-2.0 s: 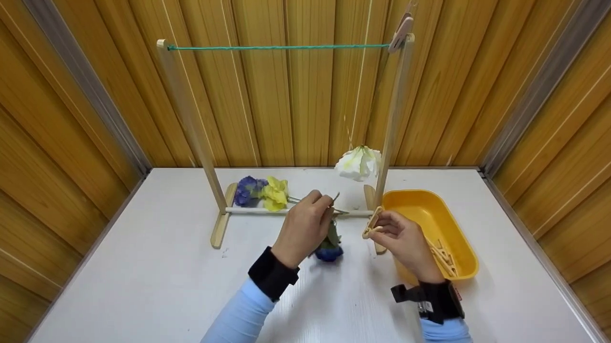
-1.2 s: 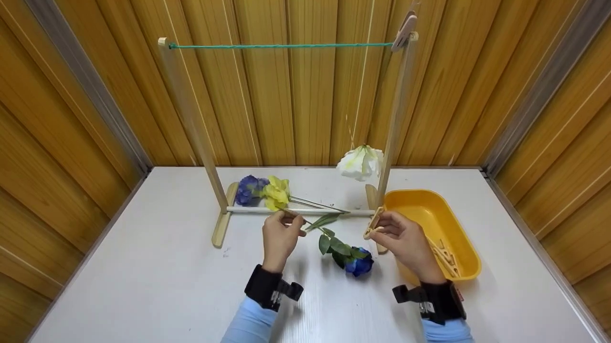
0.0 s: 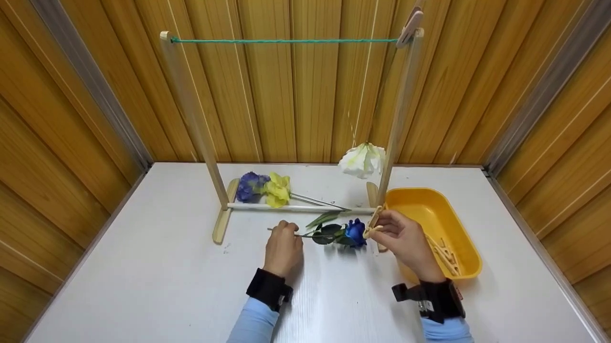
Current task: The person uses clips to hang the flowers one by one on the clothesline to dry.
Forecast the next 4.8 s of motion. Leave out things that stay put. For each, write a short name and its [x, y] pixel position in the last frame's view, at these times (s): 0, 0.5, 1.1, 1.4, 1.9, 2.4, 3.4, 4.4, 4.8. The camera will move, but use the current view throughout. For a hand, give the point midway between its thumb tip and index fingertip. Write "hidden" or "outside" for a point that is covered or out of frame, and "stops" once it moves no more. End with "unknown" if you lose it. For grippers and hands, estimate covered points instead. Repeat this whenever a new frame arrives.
left hand: [301, 238] [304, 248] [292, 246] [290, 252] [291, 254] [292, 255] [289, 235] [287, 220] [289, 214]

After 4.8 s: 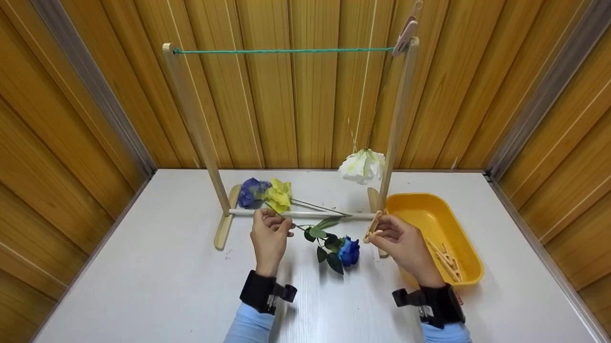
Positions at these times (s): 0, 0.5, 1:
blue rose with green leaves: [327, 245] [327, 244] [314, 241]
beige clothespin: [373, 226] [373, 222] [374, 208]
left hand: [289, 220] [300, 212] [311, 198]
right hand: [375, 234] [375, 230] [376, 215]

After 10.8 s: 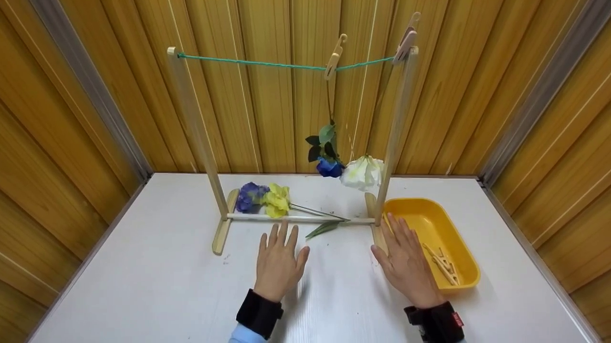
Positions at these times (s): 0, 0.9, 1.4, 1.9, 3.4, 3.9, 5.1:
beige clothespin: [438, 261] [438, 261] [438, 261] hidden [427, 251] [423, 238] [363, 236]
left hand: [305, 240] [309, 243] [325, 248] [355, 249] [391, 268] [388, 265] [368, 243]
right hand: [383, 236] [383, 240] [395, 240] [417, 238] [431, 260] [425, 247] [369, 235]

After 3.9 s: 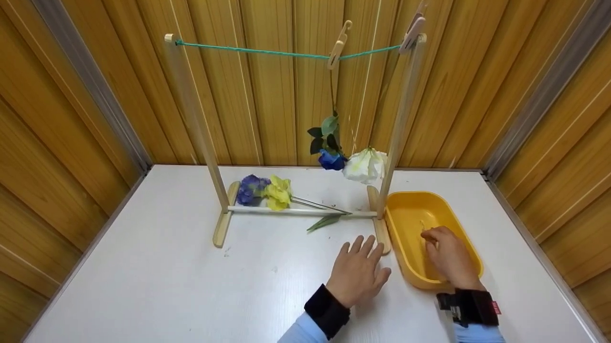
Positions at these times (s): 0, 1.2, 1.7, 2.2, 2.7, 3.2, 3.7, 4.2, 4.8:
beige clothespin: [426, 232] [366, 230] [365, 232] [365, 231] [366, 232] [372, 231] [375, 230] stops
left hand: [390, 259] [371, 237] [370, 240] [368, 241] [368, 240] [354, 240] [335, 224] [336, 210] [334, 214]
right hand: [428, 242] [371, 229] [367, 231] [367, 233] [368, 235] [373, 233] [377, 232] stops

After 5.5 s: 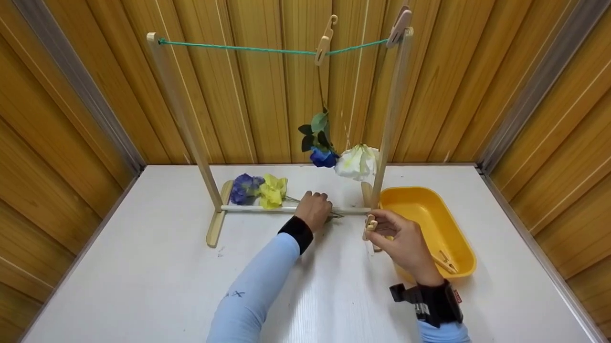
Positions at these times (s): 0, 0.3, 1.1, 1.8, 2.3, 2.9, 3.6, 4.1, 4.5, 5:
yellow flower: [272, 191] [272, 192] [287, 199] [339, 251] [345, 261] [348, 260] [348, 261] [349, 262] [349, 263] [342, 261]
left hand: [328, 212] [330, 207] [339, 221] [327, 223] [305, 229] [296, 242] [306, 260] [306, 256] [305, 259] [297, 247]

